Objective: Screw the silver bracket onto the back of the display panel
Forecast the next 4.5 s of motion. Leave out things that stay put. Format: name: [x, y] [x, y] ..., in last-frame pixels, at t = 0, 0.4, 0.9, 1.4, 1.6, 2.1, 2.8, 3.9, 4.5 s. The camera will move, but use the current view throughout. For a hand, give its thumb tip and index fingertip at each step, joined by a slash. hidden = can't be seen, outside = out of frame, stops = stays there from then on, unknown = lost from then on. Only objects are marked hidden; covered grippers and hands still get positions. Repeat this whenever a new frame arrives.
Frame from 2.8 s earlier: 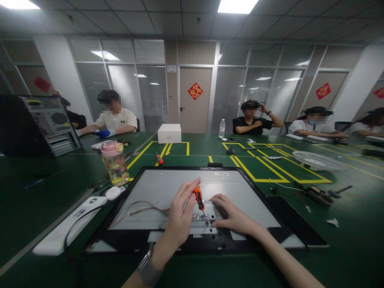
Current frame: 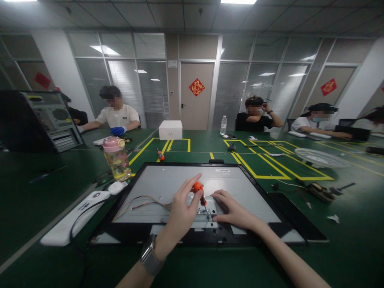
orange and black screwdriver: [200, 194] [198, 196] [199, 194] [198, 196] [198, 196] [200, 195] [200, 197] [186, 190] [187, 190]
left hand: [200, 191]/[203, 178] [199, 189]/[202, 179] [196, 189]/[201, 177] [197, 188]/[201, 178] [199, 189]/[202, 179] [199, 190]/[204, 178] [204, 195]/[205, 184] [192, 185]/[189, 173] [193, 186]/[190, 175]

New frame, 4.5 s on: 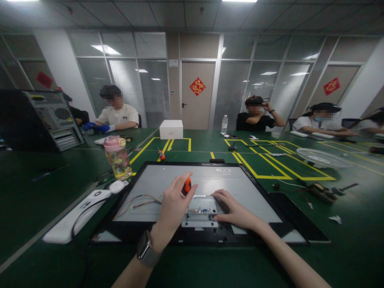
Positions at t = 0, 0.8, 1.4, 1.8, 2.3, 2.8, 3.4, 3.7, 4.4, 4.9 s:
left hand: [193, 186]/[191, 174] [191, 187]/[197, 183] [188, 183]/[194, 177] [187, 184]/[194, 177] [191, 186]/[193, 178] [190, 185]/[193, 175] [185, 185]/[192, 173] [192, 186]/[193, 176] [187, 183]/[191, 174] [184, 183]/[189, 174]

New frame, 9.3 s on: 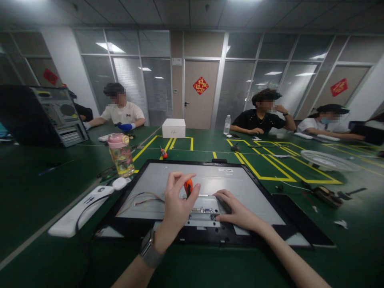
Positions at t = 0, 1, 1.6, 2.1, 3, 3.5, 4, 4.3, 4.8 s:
orange and black screwdriver: [188, 189] [193, 189] [202, 195] [208, 197] [154, 186] [147, 192] [127, 201] stops
silver metal bracket: [202, 210] [203, 211] [203, 211] [203, 211] [200, 210] [200, 211] [199, 209] [200, 211] [200, 202]
left hand: [193, 183]/[195, 176] [195, 185]/[197, 176] [204, 191]/[204, 185] [207, 194]/[212, 187] [157, 184]/[154, 187] [138, 197]/[144, 197] [171, 202]/[176, 188] [183, 218]/[188, 196] [183, 205]/[189, 187]
right hand: [216, 219]/[212, 197] [216, 219]/[212, 197] [216, 219]/[212, 197] [216, 219]/[212, 198] [217, 219]/[211, 197] [217, 221]/[212, 196] [217, 221]/[211, 196] [217, 221]/[211, 199] [216, 209]/[212, 189]

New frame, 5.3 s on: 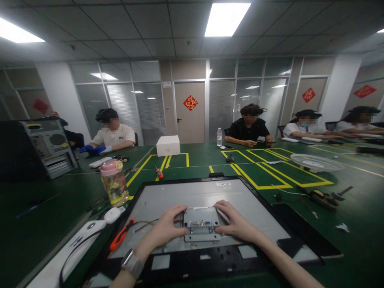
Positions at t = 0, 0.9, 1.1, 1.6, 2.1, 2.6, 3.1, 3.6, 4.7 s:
silver metal bracket: [201, 224] [204, 234] [204, 235] [205, 235] [205, 229] [204, 232] stops
left hand: [184, 231]/[188, 208] [184, 245]/[192, 218] [184, 245]/[193, 218] [183, 241]/[193, 222] [188, 239]/[192, 213] [186, 240]/[193, 218] [182, 239]/[192, 219] stops
right hand: [217, 230]/[211, 209] [226, 239]/[216, 216] [225, 240]/[216, 216] [225, 241]/[217, 217] [221, 230]/[215, 202] [223, 236]/[217, 211] [223, 238]/[216, 213] [223, 238]/[216, 213] [221, 236]/[215, 214]

